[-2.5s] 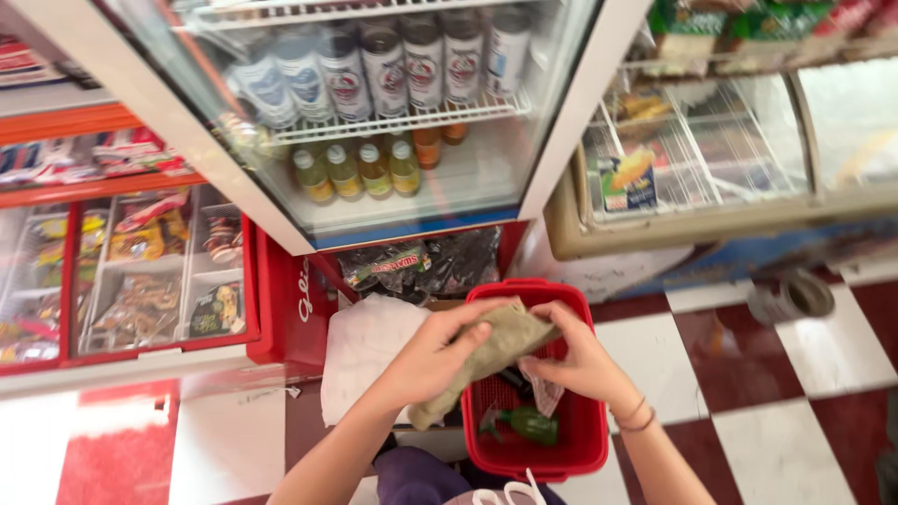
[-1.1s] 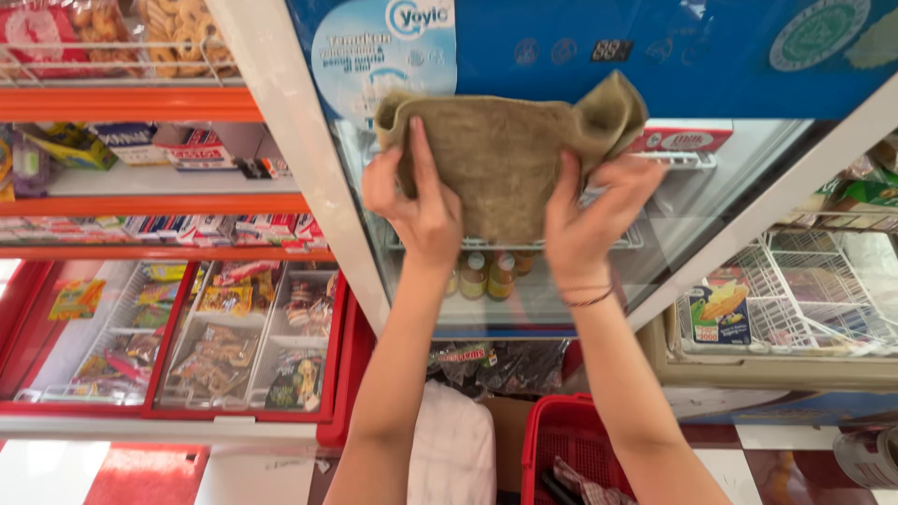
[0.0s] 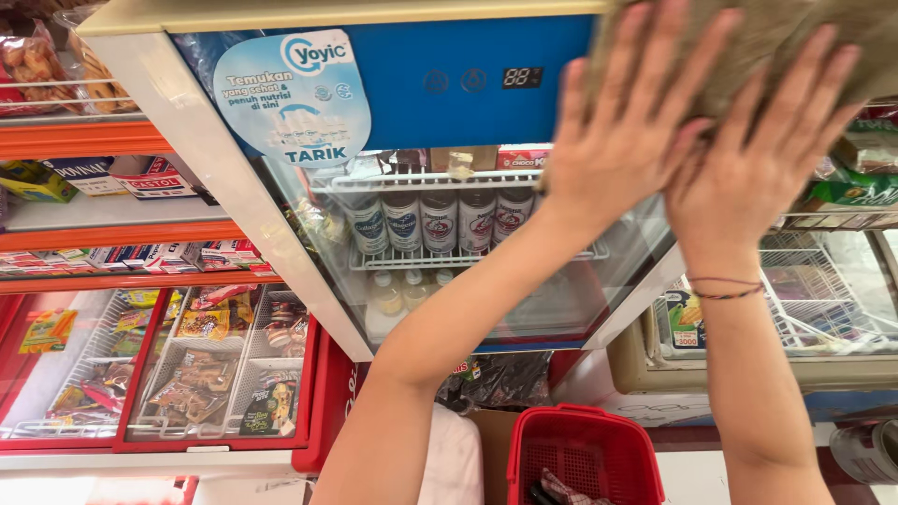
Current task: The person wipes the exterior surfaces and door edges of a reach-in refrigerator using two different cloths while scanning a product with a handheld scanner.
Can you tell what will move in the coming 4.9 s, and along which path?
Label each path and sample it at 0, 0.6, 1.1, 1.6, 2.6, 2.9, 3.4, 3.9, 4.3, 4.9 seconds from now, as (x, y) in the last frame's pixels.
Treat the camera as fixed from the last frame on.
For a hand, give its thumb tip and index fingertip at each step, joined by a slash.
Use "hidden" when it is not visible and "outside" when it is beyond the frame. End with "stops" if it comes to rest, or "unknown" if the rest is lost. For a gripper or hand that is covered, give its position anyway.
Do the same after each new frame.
olive green cloth: (730, 56) (679, 201) outside (399, 72) (410, 159) (466, 263) (493, 342) (546, 239) (586, 335) (662, 267)
left hand: (699, 108)/(713, 26) (631, 231)/(660, 187) (472, 112)/(469, 27) (351, 155)/(309, 95) (405, 167)/(383, 124) (439, 287)/(437, 263) (475, 352)/(463, 334) (518, 257)/(512, 221) (553, 344)/(562, 327) (619, 300)/(625, 270)
right hand: (703, 122)/(749, 59) (617, 242)/(660, 194) (495, 125)/(507, 57) (378, 165)/(365, 110) (418, 175)/(427, 125) (459, 291)/(460, 272) (496, 360)/(493, 344) (556, 263)/(585, 228) (570, 349)/(586, 335) (649, 298)/(678, 270)

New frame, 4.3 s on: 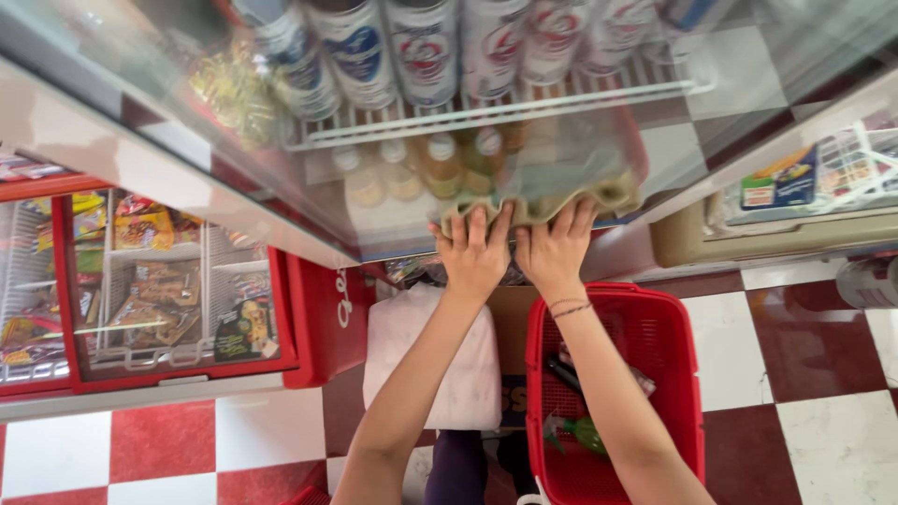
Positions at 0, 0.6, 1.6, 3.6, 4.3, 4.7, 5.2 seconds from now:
olive green cloth: (540, 205) (658, 104) (690, 113) (350, 115) (317, 159) (350, 195) (377, 224)
left hand: (502, 221)/(512, 200) (590, 158)/(600, 112) (717, 126)/(756, 98) (316, 171)/(304, 134) (271, 193)/(242, 152) unknown
right hand: (522, 223)/(539, 204) (626, 149)/(668, 105) (757, 117)/(811, 74) (337, 178)/(336, 135) (322, 206)/(321, 151) unknown

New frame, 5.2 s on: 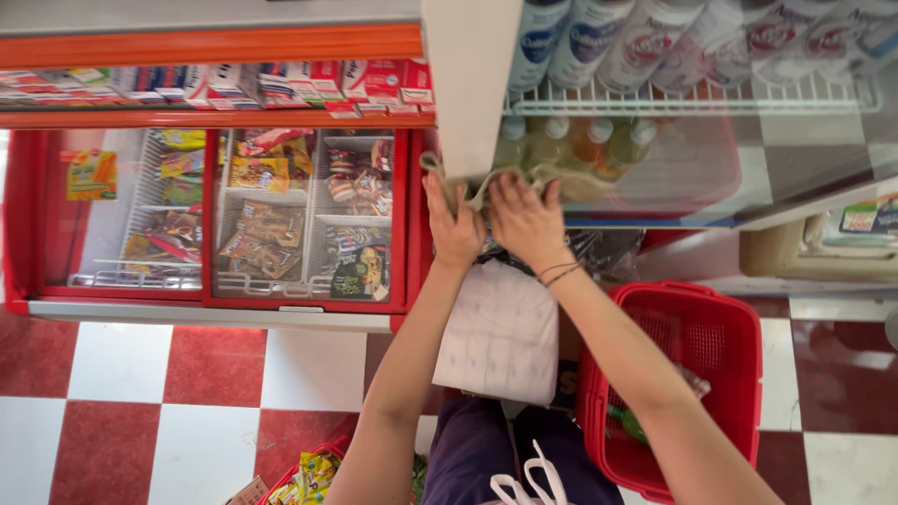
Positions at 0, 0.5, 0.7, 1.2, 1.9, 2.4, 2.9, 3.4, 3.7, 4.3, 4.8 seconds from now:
olive green cloth: (505, 180) (519, 228) (568, 292) (659, 348) (661, 318) stops
red and white checkered cloth: (690, 382) (690, 382) (690, 382) (659, 381) (747, 445) (811, 416) (783, 381) (722, 338) (780, 297) outside outside
left hand: (472, 203)/(465, 184) (484, 249)/(475, 210) (556, 287)/(557, 247) (630, 355)/(644, 330) (685, 417)/(692, 390) (762, 480)/(773, 471) (649, 423)/(663, 408) (639, 308)/(640, 283) (679, 269)/(668, 206) outside outside
right hand: (493, 205)/(498, 177) (504, 256)/(521, 216) (555, 296)/(553, 264) (609, 396)/(613, 383) (734, 424)/(737, 398) (713, 391)/(722, 376) (747, 345)/(740, 305) (748, 344)/(704, 312) (788, 327)/(774, 260) outside outside

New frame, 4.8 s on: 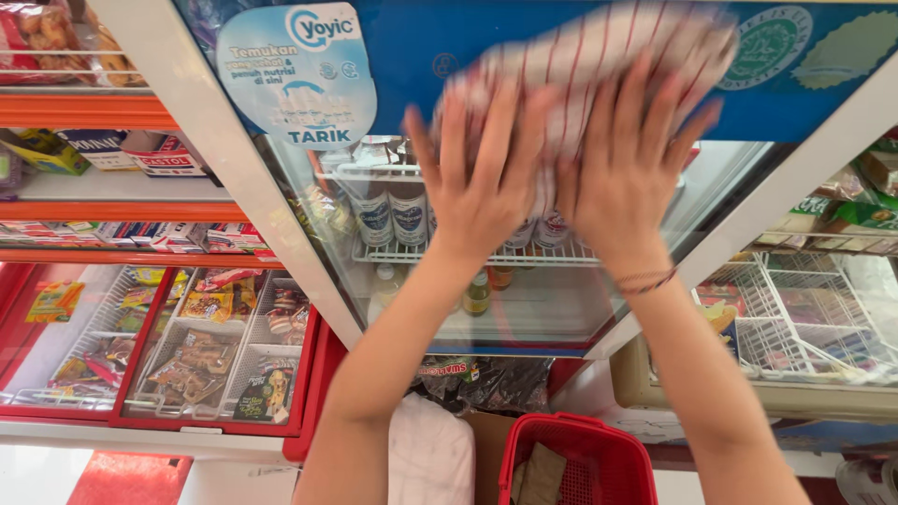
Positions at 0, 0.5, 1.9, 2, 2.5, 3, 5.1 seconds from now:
red and white checkered cloth: (582, 84) (595, 155) (639, 317) (628, 341) (624, 313) (607, 199) (473, 140)
left hand: (528, 136)/(535, 93) (575, 209)/(590, 160) (621, 336)/(647, 324) (609, 356)/(633, 345) (609, 342)/(625, 323) (630, 206)/(643, 173) (451, 181)/(453, 132)
right hand: (568, 151)/(609, 82) (587, 202)/(602, 157) (628, 335)/(653, 309) (615, 357)/(635, 335) (605, 339)/(630, 313) (634, 209)/(662, 169) (464, 175)/(482, 118)

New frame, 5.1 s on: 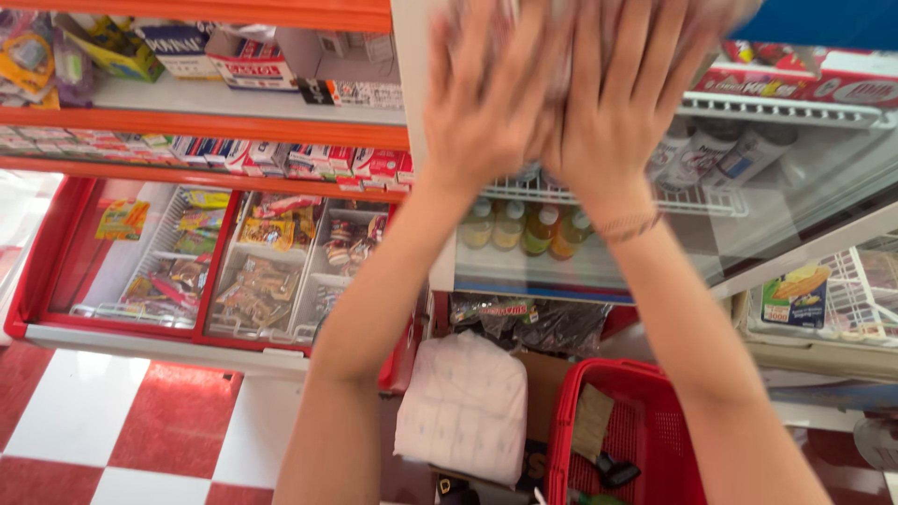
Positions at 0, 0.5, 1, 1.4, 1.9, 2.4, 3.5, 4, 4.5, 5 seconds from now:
olive green cloth: (591, 421) (591, 421) (591, 421) (591, 421) (591, 421) (591, 421) (630, 431) (611, 437) outside (529, 402)
red and white checkered cloth: (575, 35) (523, 119) (491, 292) (543, 310) (680, 340) (789, 373) (668, 467) (664, 472) (639, 471) (594, 470)
left hand: (541, 89)/(554, 24) (511, 161)/(511, 119) (490, 312)/(484, 299) (541, 329)/(534, 315) (653, 350)/(667, 343) (766, 392)/(800, 384) (625, 460)/(616, 435) (612, 459)/(597, 447) outside (523, 471)/(493, 366)
right hand: (555, 83)/(590, 6) (522, 163)/(533, 106) (510, 307)/(499, 292) (565, 328)/(551, 318) (679, 351)/(679, 336) (798, 400)/(815, 383) (664, 466)/(679, 454) (654, 499)/(685, 469) (716, 504)/(669, 469) (559, 399)/(528, 376)

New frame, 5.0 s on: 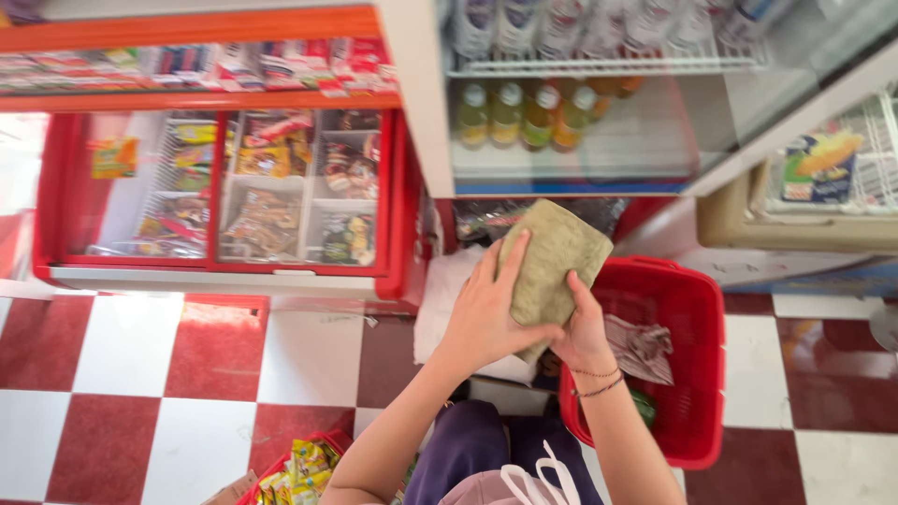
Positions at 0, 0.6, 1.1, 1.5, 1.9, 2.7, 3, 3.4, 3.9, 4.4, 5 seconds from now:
olive green cloth: (553, 267) (392, 37) (392, 42) (400, 127) (446, 133) outside (514, 196) (478, 236) (488, 213) (731, 305) (800, 134)
glass refrigerator door: (603, 63) (603, 63) outside outside (647, 11) (666, 40) (713, 54) (592, 92) (662, 96) (773, 185) (747, 246)
left hand: (549, 323)/(519, 238) (399, 77)/(370, 40) (398, 86)/(374, 46) (388, 149)/(383, 100) (459, 188)/(429, 112) (514, 105)/outside (496, 227)/(509, 173) (474, 255)/(481, 227) (504, 239)/(485, 186) (722, 350)/(765, 267) (789, 173)/(835, 100)
right hand: (575, 273)/(544, 260) (417, 74)/(428, 4) (422, 60)/(446, 7) (422, 123)/(483, 77) (461, 163)/(500, 118) (500, 211)/(557, 150) (536, 252)/(583, 164) (465, 167)/(549, 116) (494, 183)/(583, 159) (714, 370)/(867, 355) outside

